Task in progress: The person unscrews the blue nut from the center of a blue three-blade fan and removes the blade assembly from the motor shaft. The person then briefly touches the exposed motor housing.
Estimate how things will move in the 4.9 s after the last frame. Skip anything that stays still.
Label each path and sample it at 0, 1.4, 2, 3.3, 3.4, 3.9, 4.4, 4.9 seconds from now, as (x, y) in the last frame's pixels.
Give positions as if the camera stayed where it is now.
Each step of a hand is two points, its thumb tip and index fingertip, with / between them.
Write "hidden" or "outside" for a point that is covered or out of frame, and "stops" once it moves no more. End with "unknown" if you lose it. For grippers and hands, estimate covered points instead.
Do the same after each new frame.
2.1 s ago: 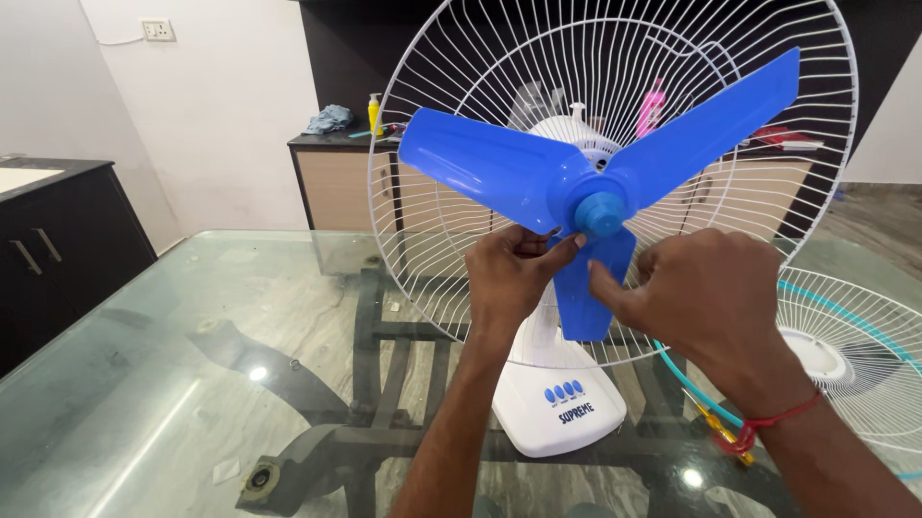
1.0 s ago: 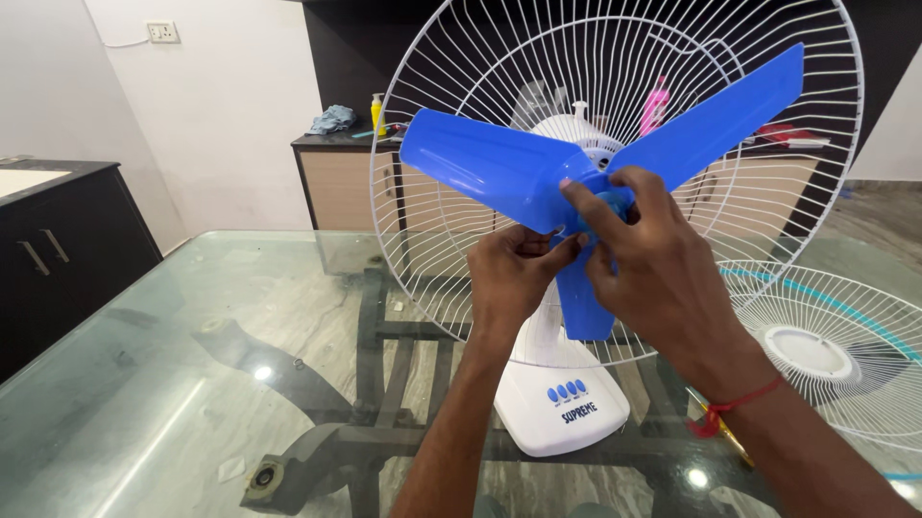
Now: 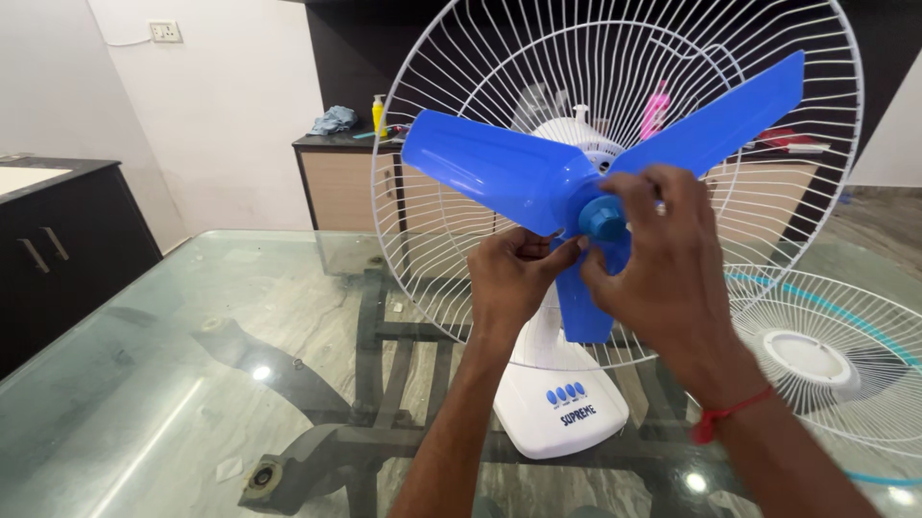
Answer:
left hand: (580, 243)/(559, 237) (579, 244)/(555, 242) (575, 244)/(555, 235) (540, 287)/(522, 261) (543, 276)/(523, 245) (570, 294)/(576, 198) (577, 264)/(555, 178) (605, 254)/(534, 178)
right hand: (605, 246)/(619, 203) (584, 258)/(622, 279) (583, 248)/(645, 260) (595, 224)/(630, 199) (593, 236)/(636, 224) (597, 261)/(616, 205) (589, 246)/(588, 185) (575, 249)/(624, 245)

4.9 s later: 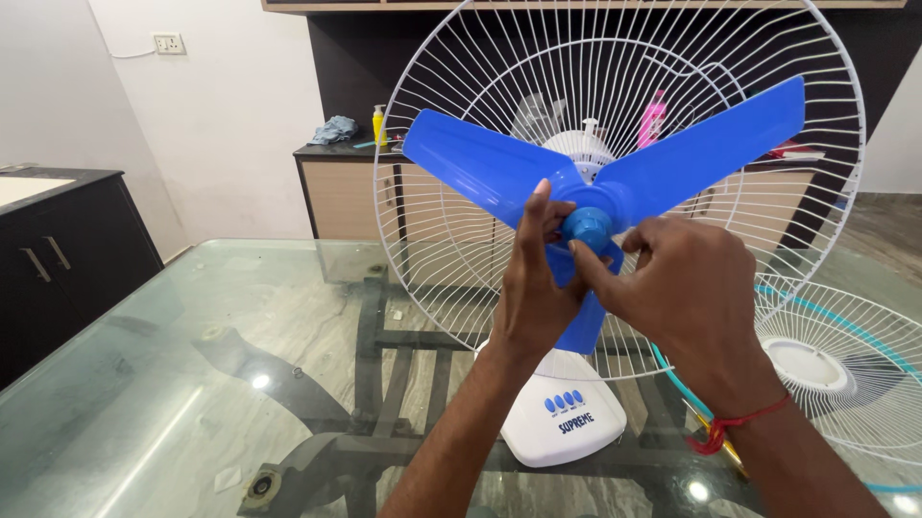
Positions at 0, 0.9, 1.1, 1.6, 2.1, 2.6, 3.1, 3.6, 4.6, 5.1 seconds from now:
blue plastic cap nut: (588, 229) (591, 223) (594, 223) (603, 219) (603, 243) (628, 309) (668, 409) (699, 460) (746, 472) (736, 475)
left hand: (607, 260)/(536, 187) (597, 246)/(519, 191) (602, 251)/(525, 194) (600, 246)/(549, 191) (597, 260)/(582, 201) (594, 344)/(588, 290) (561, 384)/(558, 357) (565, 442)/(568, 412) stops
right hand: (577, 255)/(625, 251) (565, 263)/(617, 268) (568, 248)/(618, 247) (590, 244)/(634, 212) (588, 254)/(596, 251) (617, 335)/(631, 283) (663, 432)/(672, 388) (690, 474)/(709, 450) (730, 488)/(767, 481) (731, 424)/(742, 414)

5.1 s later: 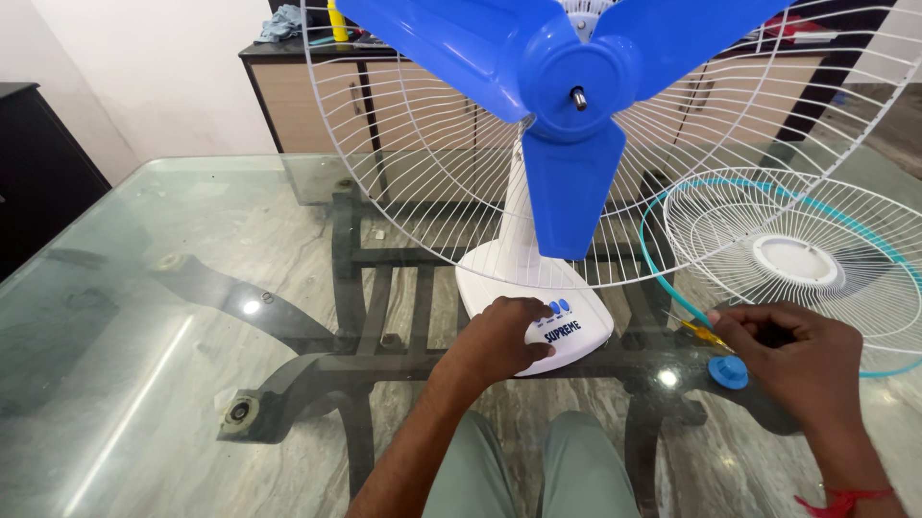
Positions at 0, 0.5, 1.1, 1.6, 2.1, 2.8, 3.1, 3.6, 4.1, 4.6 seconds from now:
blue three-blade fan propeller: (575, 92) (575, 92) (577, 80) (586, 77) (612, 152) (445, 334) (341, 353) (273, 384) (253, 368) (259, 363)
left hand: (549, 354)/(550, 316) (525, 223)/(520, 196) (529, 98)/(469, 88) (555, 99)/(537, 85) (580, 184)/(560, 143) (433, 348)/(424, 325) (326, 362)/(328, 355) (257, 382)/(256, 376) (243, 372)/(211, 370) (284, 359)/(274, 346)
right hand: (722, 323)/(733, 312) (668, 225)/(676, 217) (628, 121)/(647, 91) (593, 108)/(612, 76) (615, 186)/(624, 164) (645, 335)/(661, 317) (676, 331)/(691, 319) (624, 328)/(635, 312) (570, 331)/(579, 305) (578, 311)/(585, 292)

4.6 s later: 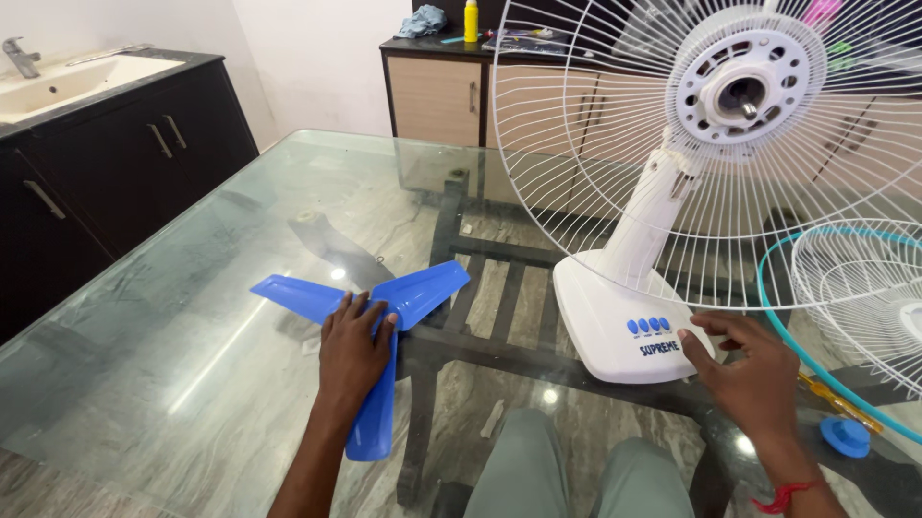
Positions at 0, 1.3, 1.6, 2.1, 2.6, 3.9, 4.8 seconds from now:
white table fan body with rear wire guard: (742, 76) (742, 76) (742, 76) (739, 66) (723, 74) (734, 72) (725, 71)
white plastic guard lock ring: (739, 95) (739, 95) (745, 103) (746, 106) (723, 115) (739, 114) (731, 112)
left hand: (391, 319)/(383, 306) (557, 167)/(487, 133) (533, 168)/(506, 136) (505, 181)/(501, 160) (489, 205)/(469, 188) (458, 133)/(500, 111) (462, 124)/(502, 110)
right hand: (683, 335)/(694, 317) (735, 174)/(800, 118) (695, 121)/(794, 70) (710, 112)/(787, 70) (701, 151)/(776, 75) (702, 131)/(777, 71) (698, 130)/(740, 62)

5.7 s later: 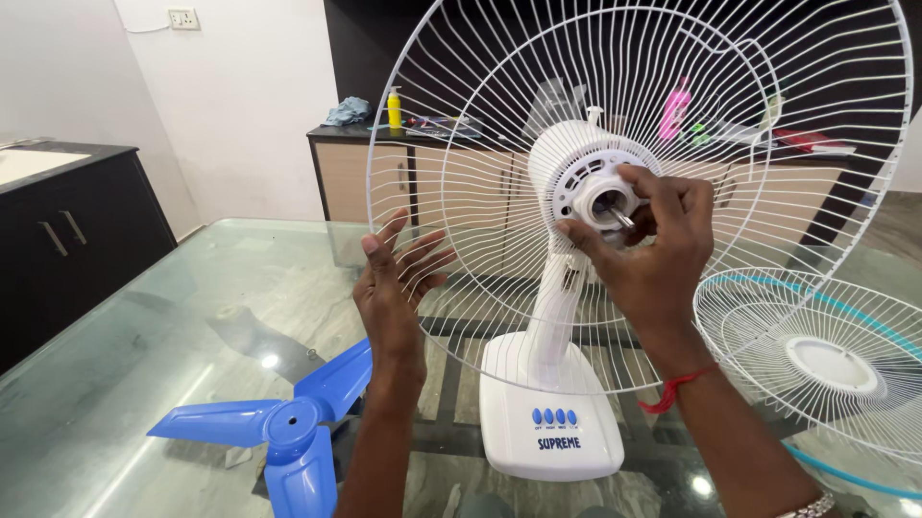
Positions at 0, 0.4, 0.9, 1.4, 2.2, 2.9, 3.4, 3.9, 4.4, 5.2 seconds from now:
left hand: (366, 238)/(409, 215) (366, 240)/(409, 213) (372, 238)/(414, 214) (376, 238)/(419, 214) (379, 248)/(408, 211) (381, 271)/(411, 232) (379, 266)/(409, 230) (391, 285)/(413, 245) (386, 257)/(413, 221) (386, 278)/(412, 240)
right hand: (562, 228)/(621, 177) (574, 231)/(610, 175) (584, 234)/(608, 175) (581, 213)/(618, 170) (577, 226)/(619, 182) (582, 228)/(628, 202) (584, 230)/(624, 191) (584, 229)/(633, 198) (586, 226)/(621, 183) (581, 227)/(616, 184)

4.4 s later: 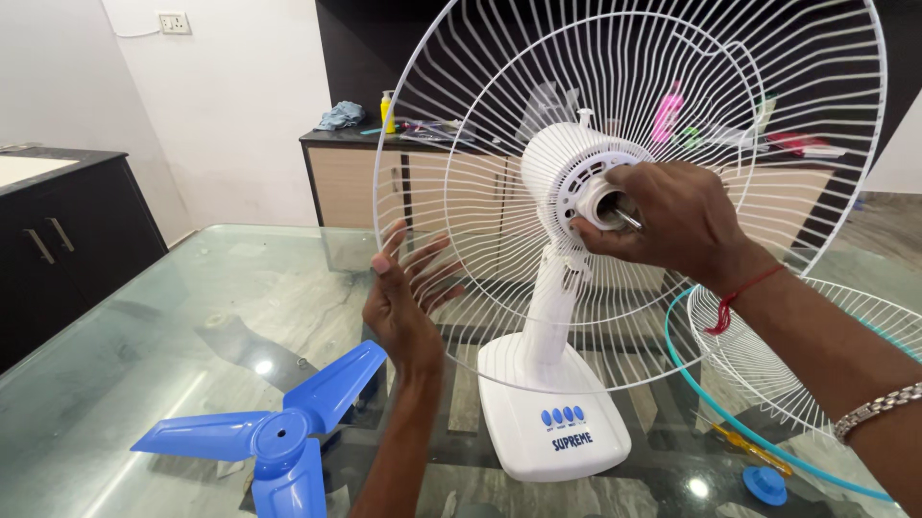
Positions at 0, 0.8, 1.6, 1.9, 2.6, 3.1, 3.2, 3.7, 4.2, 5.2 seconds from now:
white plastic guard lock ring: (605, 204) (600, 205) (608, 201) (605, 198) (611, 196) (602, 194) (604, 188) (596, 187) (589, 184) (594, 191)
left hand: (376, 261)/(404, 224) (377, 281)/(403, 243) (392, 257)/(418, 222) (394, 250)/(418, 219) (422, 257)/(385, 236) (532, 272)/(511, 213) (567, 267)/(551, 200) (577, 230)/(574, 162) (583, 229)/(560, 176) (586, 222)/(560, 177)
right hand: (577, 228)/(612, 186) (572, 229)/(606, 187) (577, 220)/(611, 181) (579, 221)/(612, 175) (592, 228)/(618, 164) (622, 252)/(639, 195) (623, 254)/(648, 195) (596, 266)/(641, 193) (593, 261)/(638, 197) (590, 262)/(649, 203)

